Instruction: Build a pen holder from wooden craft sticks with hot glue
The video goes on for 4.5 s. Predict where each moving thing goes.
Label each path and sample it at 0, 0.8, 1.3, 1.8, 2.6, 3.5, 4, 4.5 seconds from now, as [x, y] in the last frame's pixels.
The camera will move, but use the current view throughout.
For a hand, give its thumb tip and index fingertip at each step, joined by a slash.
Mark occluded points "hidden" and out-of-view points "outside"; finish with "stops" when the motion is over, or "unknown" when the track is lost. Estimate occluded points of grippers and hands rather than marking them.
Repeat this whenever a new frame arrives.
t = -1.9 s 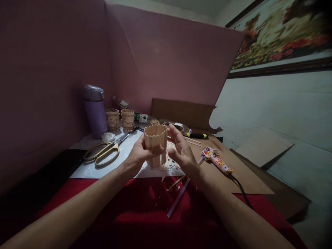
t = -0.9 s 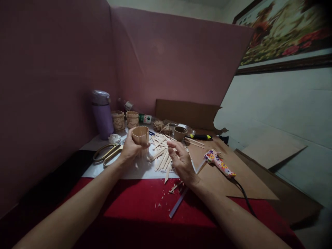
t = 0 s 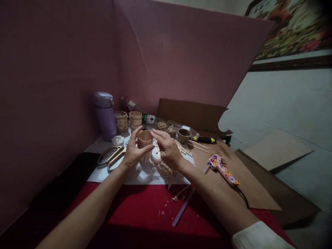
craft stick pen holder: [146, 145] [146, 145] [145, 145] [151, 149] [154, 152] [129, 137] [119, 134] [110, 132]
left hand: [154, 145]/[143, 127] [154, 149]/[146, 136] [154, 149]/[146, 136] [153, 143]/[153, 137] [156, 144]/[156, 140] [133, 131]/[126, 129] [124, 127]/[109, 127] [122, 125]/[124, 127]
right hand: [158, 143]/[148, 132] [159, 148]/[149, 134] [159, 149]/[149, 134] [156, 146]/[156, 135] [155, 157]/[158, 142] [201, 132]/[193, 141] [220, 127]/[211, 134] [245, 131]/[234, 134]

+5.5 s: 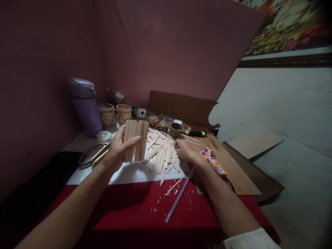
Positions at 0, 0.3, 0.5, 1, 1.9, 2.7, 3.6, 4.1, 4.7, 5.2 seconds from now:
craft stick pen holder: [135, 140] [136, 141] [136, 141] [136, 141] [152, 155] [149, 150] [146, 148] [144, 148] stops
wooden craft stick: hidden hidden [173, 158] [174, 157] [158, 151] [153, 149] [149, 145] [147, 145] [147, 143] [151, 146]
left hand: [141, 137]/[137, 126] [141, 137]/[137, 126] [143, 137]/[138, 126] [142, 135]/[138, 128] [158, 148]/[158, 144] [152, 145]/[150, 138] [150, 144]/[152, 139] [146, 139]/[149, 138] [147, 138]/[148, 136] [149, 140]/[141, 130]
right hand: [178, 150]/[174, 148] [177, 148]/[175, 148] [174, 151]/[174, 149] [172, 149]/[170, 144] [161, 139]/[161, 139] [156, 148]/[155, 145] [149, 159]/[147, 147] [149, 160]/[145, 147] [149, 160]/[144, 147] [150, 152]/[151, 154]

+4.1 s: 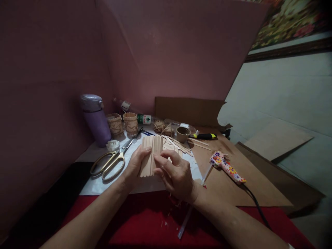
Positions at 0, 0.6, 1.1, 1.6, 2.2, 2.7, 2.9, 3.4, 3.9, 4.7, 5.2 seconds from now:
craft stick pen holder: [151, 156] [151, 154] [150, 153] [148, 152] [132, 146] [132, 146] [132, 146] [132, 147] stops
wooden craft stick: [153, 154] [153, 151] [158, 153] [164, 147] [167, 157] hidden hidden hidden hidden hidden hidden
left hand: [152, 147]/[155, 145] [153, 145]/[155, 143] [155, 148]/[147, 137] [150, 143]/[145, 138] [132, 136]/[128, 136] [132, 136]/[129, 136] [132, 136]/[128, 136] [132, 137]/[128, 137] [134, 137]/[131, 138] stops
right hand: [157, 169]/[152, 155] [156, 169]/[151, 155] [157, 160]/[158, 162] [163, 153]/[166, 158] [170, 154]/[168, 156] [175, 153]/[172, 154] [176, 153]/[174, 154] [170, 155]/[170, 161] [177, 156]/[174, 159] [182, 149]/[178, 151] [187, 149]/[183, 150]

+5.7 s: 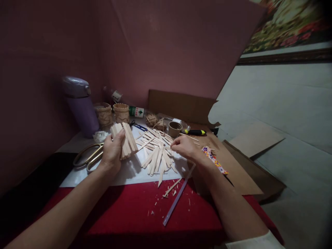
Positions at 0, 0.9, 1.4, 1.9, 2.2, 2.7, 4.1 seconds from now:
right hand: [174, 148]/[170, 150] [169, 146]/[165, 148] [169, 145]/[165, 149] [167, 146]/[163, 149] [173, 144]/[169, 145] [160, 146]/[157, 148] [159, 149]/[157, 151]

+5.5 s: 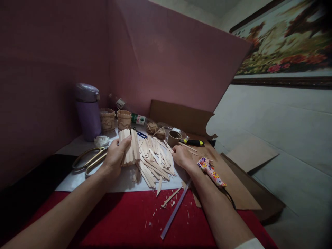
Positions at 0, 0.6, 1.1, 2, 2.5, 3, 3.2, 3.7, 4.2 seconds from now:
craft stick pen holder: [129, 147] [130, 148] [130, 148] [132, 148] [133, 149] [138, 150] [138, 151] [137, 151] [136, 150]
narrow wooden craft stick: hidden hidden hidden hidden [157, 155] [144, 149] [144, 151] [143, 151] [140, 150]
right hand: [175, 154]/[172, 154] [170, 153]/[168, 158] [169, 153]/[167, 155] [158, 143]/[160, 140] [158, 157]/[161, 161] [144, 158]/[148, 161] [144, 160]/[147, 163] [147, 156]/[146, 158] [146, 166]/[139, 158]

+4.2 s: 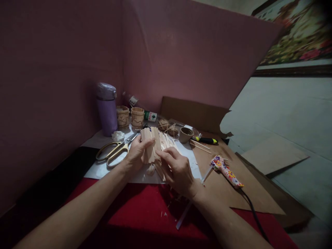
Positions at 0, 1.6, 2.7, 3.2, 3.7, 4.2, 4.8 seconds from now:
craft stick pen holder: [150, 145] hidden [139, 131] [141, 137] [141, 136] [141, 136] [145, 137]
right hand: [161, 160]/[154, 152] [163, 163]/[155, 158] [182, 145]/[181, 147] [187, 148]/[185, 149] [166, 150]/[165, 149] [148, 155]/[150, 155] [156, 155]/[156, 156]

